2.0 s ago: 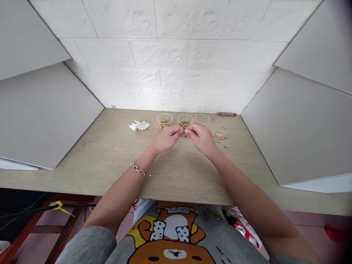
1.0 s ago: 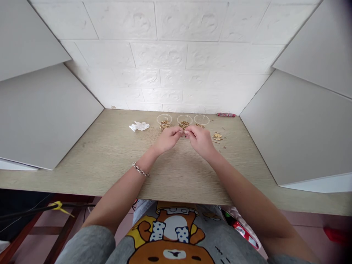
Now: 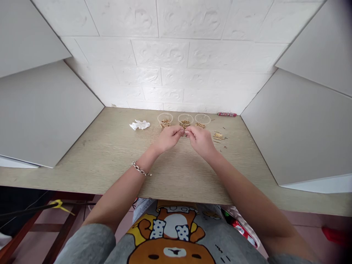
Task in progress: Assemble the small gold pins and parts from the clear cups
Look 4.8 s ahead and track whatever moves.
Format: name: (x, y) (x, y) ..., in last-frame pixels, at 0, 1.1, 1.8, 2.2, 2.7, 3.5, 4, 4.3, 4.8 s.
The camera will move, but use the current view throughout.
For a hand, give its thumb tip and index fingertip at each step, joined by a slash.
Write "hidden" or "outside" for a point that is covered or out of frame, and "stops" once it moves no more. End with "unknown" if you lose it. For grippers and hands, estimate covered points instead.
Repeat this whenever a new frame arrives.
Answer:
left hand: (184, 131)/(182, 139) (183, 127)/(189, 129) (184, 128)/(187, 130) (185, 130)/(190, 131) (187, 133)/(192, 131) (176, 135)/(180, 127) (175, 134)/(179, 126) (176, 135)/(180, 127) (177, 135)/(181, 129)
right hand: (187, 131)/(184, 135) (186, 130)/(186, 124) (185, 132)/(181, 131) (186, 131)/(181, 132) (188, 128)/(184, 129) (192, 129)/(201, 137) (190, 138)/(192, 145) stops

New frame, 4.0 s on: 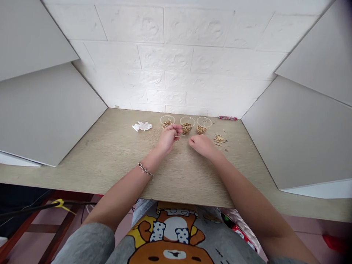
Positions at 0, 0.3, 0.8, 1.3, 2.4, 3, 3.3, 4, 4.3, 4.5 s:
left hand: (177, 136)/(181, 129) (178, 137)/(182, 130) (179, 137)/(183, 131) (180, 137)/(185, 131) (150, 128)/(146, 125) stops
right hand: (192, 140)/(193, 147) (191, 139)/(192, 147) (191, 138)/(192, 145) (190, 135)/(191, 142) (190, 141)/(190, 143) (195, 141)/(200, 144) (197, 141)/(199, 145) (196, 136)/(195, 138) (197, 138)/(197, 142) (198, 136)/(198, 140)

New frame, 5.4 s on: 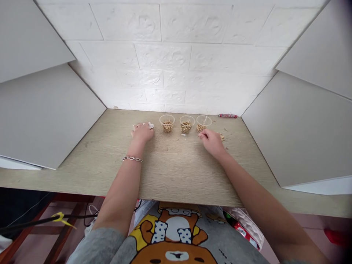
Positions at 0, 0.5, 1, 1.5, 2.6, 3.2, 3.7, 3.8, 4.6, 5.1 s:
crumpled white tissue: (149, 125) (149, 125) (149, 125) (149, 125) (151, 129) (152, 141) (159, 137) stops
thin gold pin: hidden hidden hidden hidden (194, 139) (189, 147) (193, 138) (192, 139) hidden hidden
left hand: (152, 129)/(148, 125) (152, 130)/(148, 125) (153, 130)/(149, 125) (152, 130)/(149, 125) (154, 131)/(149, 132) (150, 136)/(149, 142) (182, 141)/(176, 146) (187, 143)/(181, 147) (187, 137)/(190, 140) (187, 140)/(188, 143)
right hand: (201, 135)/(200, 138) (199, 137)/(199, 140) (200, 137)/(200, 140) (199, 137)/(200, 140) (196, 137)/(199, 144) (194, 142)/(191, 147) (194, 137)/(196, 141) (194, 137)/(195, 141) (199, 135)/(201, 141) (198, 136)/(200, 143)

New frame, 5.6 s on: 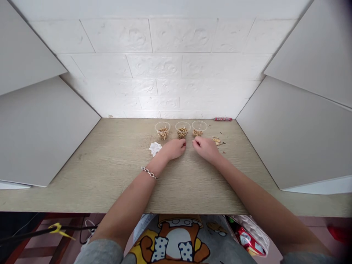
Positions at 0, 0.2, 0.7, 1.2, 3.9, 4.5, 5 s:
right hand: (194, 143)/(197, 149) (194, 144)/(196, 149) (194, 143)/(196, 148) (197, 138)/(198, 142) (195, 147)/(196, 151) (202, 125)/(199, 128) (205, 131)/(200, 133)

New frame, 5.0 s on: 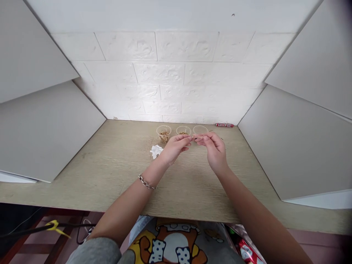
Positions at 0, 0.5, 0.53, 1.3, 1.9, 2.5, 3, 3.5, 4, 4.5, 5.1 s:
right hand: (204, 136)/(199, 138) (202, 139)/(196, 139) (202, 139)/(196, 139) (200, 140)/(195, 142) (201, 137)/(199, 140) (195, 140)/(192, 143) (196, 139)/(195, 141) (197, 139)/(197, 141) (196, 140)/(195, 142) (196, 140)/(195, 143) (196, 141)/(194, 145)

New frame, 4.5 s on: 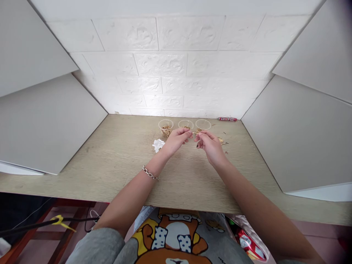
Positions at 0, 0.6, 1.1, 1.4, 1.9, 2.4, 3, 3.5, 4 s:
right hand: (198, 134)/(197, 136) (199, 134)/(197, 138) (198, 135)/(196, 139) (198, 136)/(197, 140) (198, 137)/(196, 141) (197, 135)/(196, 139) (196, 135)/(196, 138) (196, 138)/(195, 142) (194, 140)/(194, 144)

